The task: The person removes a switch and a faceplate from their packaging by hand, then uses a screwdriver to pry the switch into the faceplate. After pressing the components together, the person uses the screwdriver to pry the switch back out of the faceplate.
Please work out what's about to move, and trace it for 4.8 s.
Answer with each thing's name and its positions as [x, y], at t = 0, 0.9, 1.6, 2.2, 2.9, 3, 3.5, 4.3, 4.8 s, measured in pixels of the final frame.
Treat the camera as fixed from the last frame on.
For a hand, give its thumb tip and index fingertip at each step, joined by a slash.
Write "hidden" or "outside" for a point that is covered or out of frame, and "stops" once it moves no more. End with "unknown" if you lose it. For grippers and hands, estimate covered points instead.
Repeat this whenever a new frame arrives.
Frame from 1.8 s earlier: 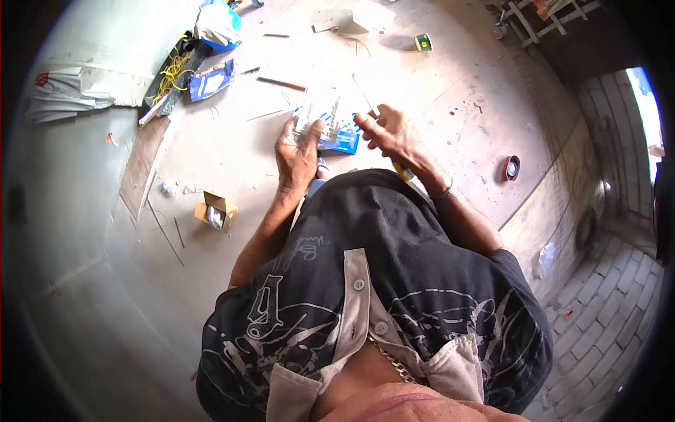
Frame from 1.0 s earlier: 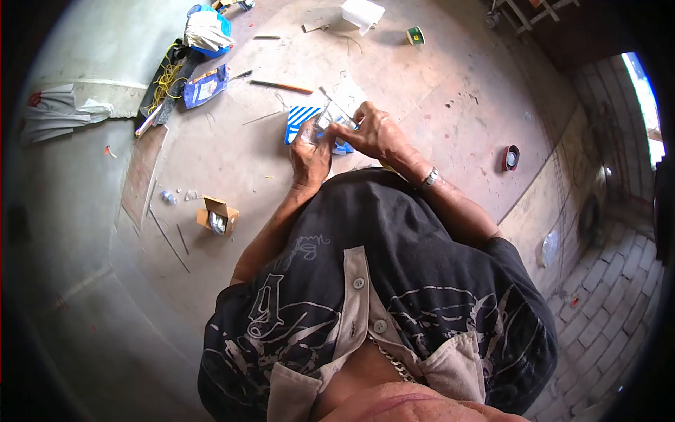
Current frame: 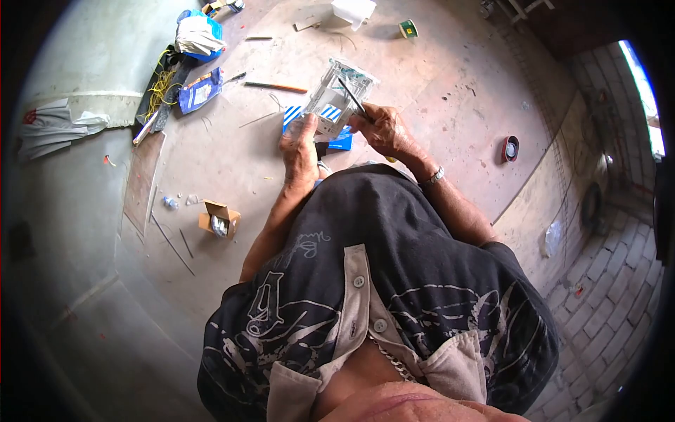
white two-opening faceplate: [336, 102] [342, 115] [335, 142] [335, 137] [347, 120] [361, 107] [371, 108] [351, 121] [324, 148]
clear plastic wrapper: [340, 97] [344, 110] [337, 136] [336, 132] [348, 116] [365, 104] [373, 105] [353, 117] [325, 145]
yellow and black screwdriver: [370, 121] [376, 132] [368, 152] [370, 143] [378, 133] [389, 125] [399, 126] [382, 128] [363, 148]
left hand: [312, 115]/[316, 115] [308, 130]/[307, 123] [329, 137]/[327, 135] [325, 134]/[327, 137] [328, 151]/[326, 138] [317, 148]/[324, 136] [300, 233]/[301, 233] [305, 240]/[309, 232] [316, 274]/[317, 268]
right hand: [352, 119]/[354, 123] [357, 128]/[355, 134] [352, 152]/[352, 153] [353, 142]/[352, 147] [362, 125]/[358, 130] [375, 115]/[368, 120] [387, 113]/[381, 121] [366, 123]/[364, 130] [336, 150]/[337, 150]

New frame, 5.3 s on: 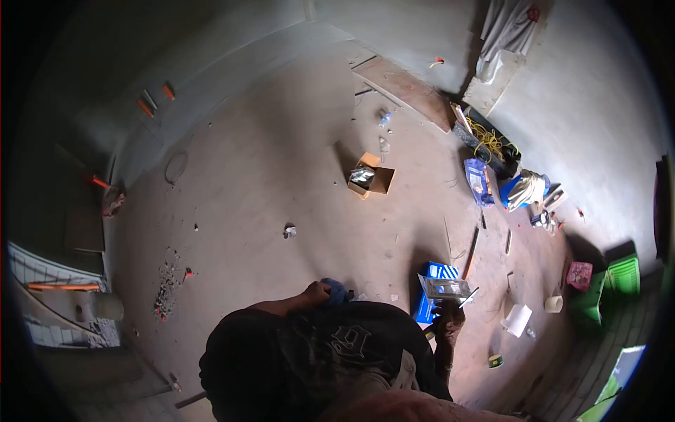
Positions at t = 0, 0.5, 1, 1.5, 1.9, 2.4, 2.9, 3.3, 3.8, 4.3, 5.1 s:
white two-opening faceplate: [445, 288] [436, 264] [445, 268] [429, 270] [429, 258] [439, 274] [433, 298] [440, 287] [433, 279] [425, 278] [444, 282]
clear plastic wrapper: [447, 288] [439, 263] [447, 267] [432, 268] [433, 256] [441, 272] [436, 296] [442, 286] [434, 277] [428, 276] [454, 275]
yellow and black screwdriver: [451, 313] [447, 287] [452, 292] [444, 289] [445, 294] [446, 298] [438, 313] [442, 316] [443, 309] [444, 309] [465, 298]
small black and white switch: hidden hidden hidden [379, 269] [400, 277] [405, 289] [406, 293] [406, 296] [407, 300] [400, 298] [411, 287]
left hand: [328, 296]/[328, 296] [321, 281]/[316, 281] [326, 279]/[326, 277] [402, 256]/[403, 261] [419, 265]/[420, 267] [428, 279]/[430, 272] [425, 304]/[420, 304] [431, 301]/[426, 301] [426, 291]/[424, 292] [423, 286]/[420, 287] [435, 284]/[430, 289]
right hand: [450, 299]/[445, 298] [442, 278]/[436, 277] [450, 282]/[441, 282] [438, 282]/[430, 286] [438, 280]/[436, 280] [441, 287]/[435, 290] [432, 306]/[427, 307] [437, 303]/[434, 311] [440, 303]/[442, 307] [440, 301]/[441, 306] [467, 287]/[466, 292]

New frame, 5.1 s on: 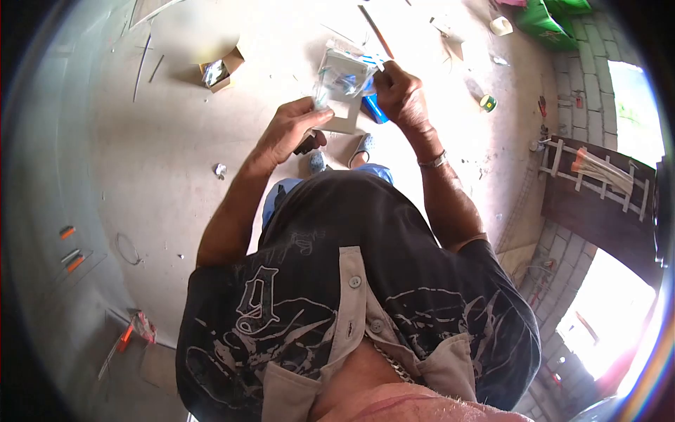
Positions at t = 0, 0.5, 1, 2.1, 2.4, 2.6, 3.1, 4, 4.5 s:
white two-opening faceplate: [341, 95] [326, 102] [281, 155] [361, 123] [385, 128] [391, 138] [361, 150] [351, 147] [375, 139]
clear plastic wrapper: [346, 74] [336, 77] [514, 62] hidden hidden hidden hidden hidden hidden
yellow and black screwdriver: [392, 87] [375, 113] [505, 100] [378, 138] [399, 155] [403, 166] [380, 160] [371, 144] [406, 156]
small black and white switch: [306, 143] [306, 148] [239, 187] [307, 160] [325, 154] [325, 137] [318, 142] hidden hidden
left hand: [330, 111]/[333, 118] [315, 109]/[325, 108] [264, 160]/[265, 164] [362, 157]/[355, 136] [312, 112]/[336, 119] [313, 125]/[330, 115] [312, 143]/[323, 122] [337, 142]/[340, 131] [357, 132]/[362, 130]
right hand: [380, 72]/[386, 78] [350, 106]/[355, 106] [514, 80]/[504, 84] [355, 127]/[359, 128] [409, 120]/[366, 114] [418, 127]/[371, 126] [370, 146]/[350, 151] [344, 162]/[365, 134] [388, 152]/[384, 155]

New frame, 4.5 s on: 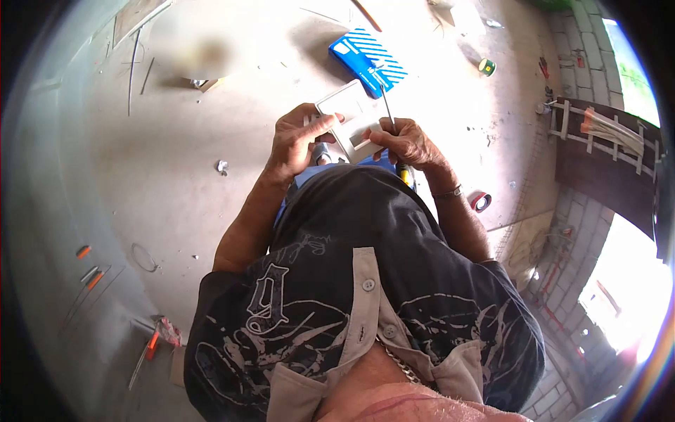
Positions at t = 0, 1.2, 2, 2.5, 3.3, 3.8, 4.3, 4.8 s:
white two-opening faceplate: [352, 121] [501, 134] [499, 130] [530, 136] [514, 136] stops
yellow and black screwdriver: [395, 136] [521, 170] [519, 166] [529, 176] [519, 174] stops
small black and white switch: hidden [492, 129] [467, 124] [481, 123] [480, 131] [493, 140] [487, 140] [492, 144]
left hand: [327, 117]/[334, 112] [492, 110]/[496, 101] [464, 102]/[477, 99] [480, 129]/[480, 100] [472, 142]/[487, 118] [491, 160]/[500, 125] [475, 146]/[494, 131] [485, 149]/[503, 136]
right hand: [370, 135]/[368, 138] [504, 163]/[519, 147] [506, 156]/[504, 142] [540, 159]/[519, 153] [528, 157]/[507, 153] stops

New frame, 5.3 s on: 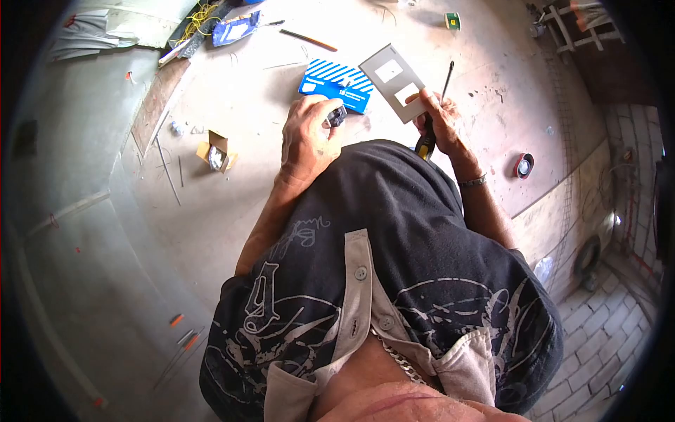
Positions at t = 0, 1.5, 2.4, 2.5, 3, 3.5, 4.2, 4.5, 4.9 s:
small black and white switch: [335, 116] [345, 108] [335, 121] [335, 120] [331, 111] [325, 120] [319, 102] [319, 103] [331, 113]
left hand: [334, 122]/[338, 102] [354, 118]/[344, 88] [338, 126]/[336, 106] [338, 124]/[337, 102] [316, 105]/[330, 101] [310, 107]/[333, 102] [303, 102]/[315, 95] [303, 102]/[314, 89] [312, 112]/[324, 98]

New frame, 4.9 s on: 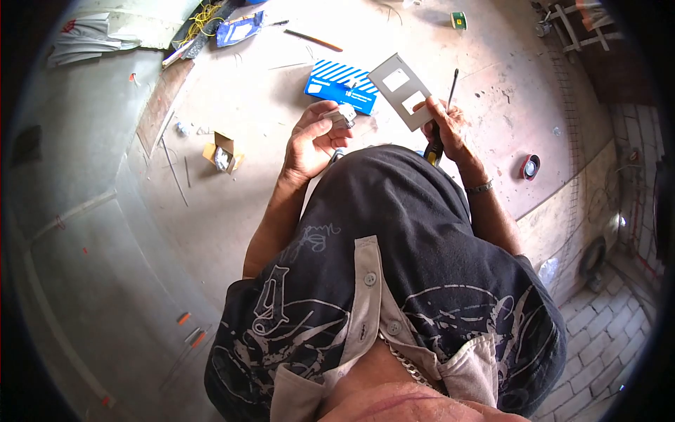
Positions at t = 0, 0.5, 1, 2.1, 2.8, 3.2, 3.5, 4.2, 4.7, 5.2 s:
white two-opening faceplate: [403, 91] [404, 91] [405, 92] [400, 93] [401, 93] [400, 94] [399, 93] [400, 88] [386, 105] [390, 122]
small black and white switch: [340, 117] [343, 122] [340, 117] [336, 125] [346, 120] [340, 111] [331, 106] [336, 112] [348, 115] [345, 106]
left hand: [321, 116]/[333, 102] [322, 112]/[338, 96] [323, 118]/[339, 98] [332, 130]/[341, 107] [341, 122]/[345, 105] [327, 113]/[342, 102] [314, 107]/[329, 101] [322, 116]/[333, 101] [340, 117]/[348, 96] [337, 98]/[350, 74]
right hand: [429, 99]/[418, 115] [430, 99]/[421, 115] [431, 98]/[421, 114] [425, 101]/[416, 115] [425, 100]/[415, 114] [426, 99]/[415, 114] [423, 101]/[414, 115] [428, 97]/[417, 111] [423, 106]/[410, 126] [420, 111]/[409, 127]

